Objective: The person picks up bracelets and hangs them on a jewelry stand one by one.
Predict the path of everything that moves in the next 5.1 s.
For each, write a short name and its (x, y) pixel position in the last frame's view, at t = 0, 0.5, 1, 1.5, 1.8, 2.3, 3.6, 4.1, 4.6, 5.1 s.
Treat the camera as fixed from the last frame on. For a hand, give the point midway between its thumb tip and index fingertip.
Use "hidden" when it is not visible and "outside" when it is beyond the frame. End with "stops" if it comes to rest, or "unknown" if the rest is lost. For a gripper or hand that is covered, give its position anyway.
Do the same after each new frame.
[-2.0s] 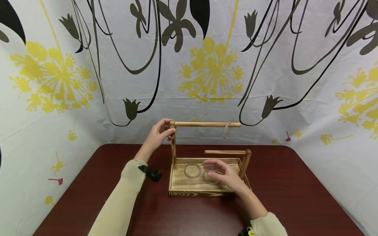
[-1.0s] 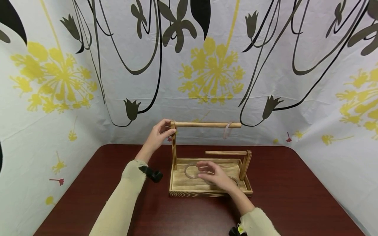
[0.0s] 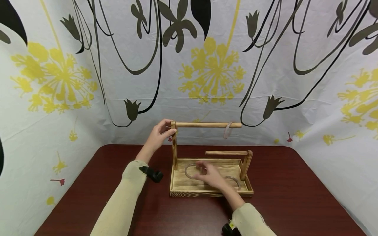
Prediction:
translucent pale pink bangle: (193, 171) (194, 172) (190, 174) (188, 176) (187, 176) (187, 176) (187, 174) (191, 171) (201, 164) (217, 151)
right hand: (197, 170) (194, 170) (191, 170) (191, 173) (189, 175) (189, 172) (189, 173) (194, 172) (203, 165) (219, 151)

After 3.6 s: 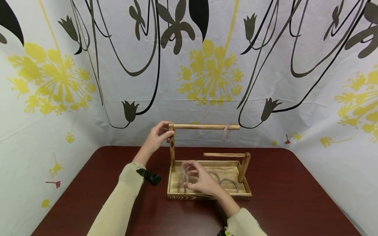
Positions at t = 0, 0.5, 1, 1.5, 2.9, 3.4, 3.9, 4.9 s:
translucent pale pink bangle: (184, 176) (189, 172) (198, 166) (215, 153) (244, 136) (237, 133) (232, 134) (235, 134)
right hand: (186, 174) (191, 174) (201, 166) (217, 153) (247, 135) (241, 133) stops

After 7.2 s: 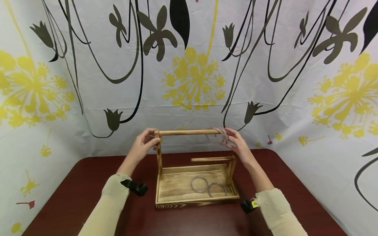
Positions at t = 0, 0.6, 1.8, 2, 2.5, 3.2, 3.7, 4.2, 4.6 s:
right hand: (231, 132) (232, 131) (236, 140) (236, 144) (236, 154) (237, 158) stops

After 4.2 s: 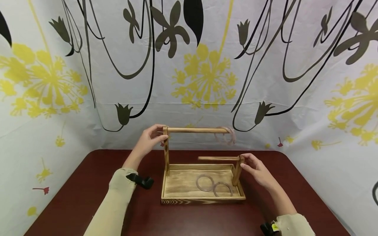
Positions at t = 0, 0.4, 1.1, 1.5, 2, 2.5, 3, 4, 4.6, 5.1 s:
left hand: (171, 132) (168, 128) (163, 120) (168, 126) (174, 139) (179, 150) (183, 159) (194, 173) (204, 179) (206, 178)

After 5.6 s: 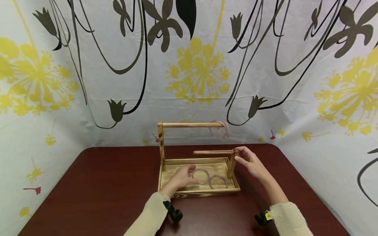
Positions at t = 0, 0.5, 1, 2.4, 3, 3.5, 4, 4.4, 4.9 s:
translucent pale lilac bangle: (201, 176) (201, 177) (193, 174) (196, 154) (205, 154) (207, 156) stops
left hand: (202, 173) (204, 175) (196, 171) (196, 157) (205, 158) (207, 160) (207, 160) (204, 160) (201, 160)

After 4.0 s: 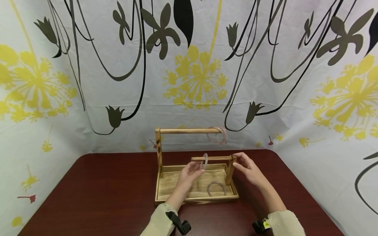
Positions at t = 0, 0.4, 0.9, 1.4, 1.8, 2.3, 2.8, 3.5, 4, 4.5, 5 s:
left hand: (205, 166) (202, 166) (199, 166) (199, 169) (200, 179) (209, 185) (214, 187) (217, 188) (218, 189) (219, 190) (218, 187)

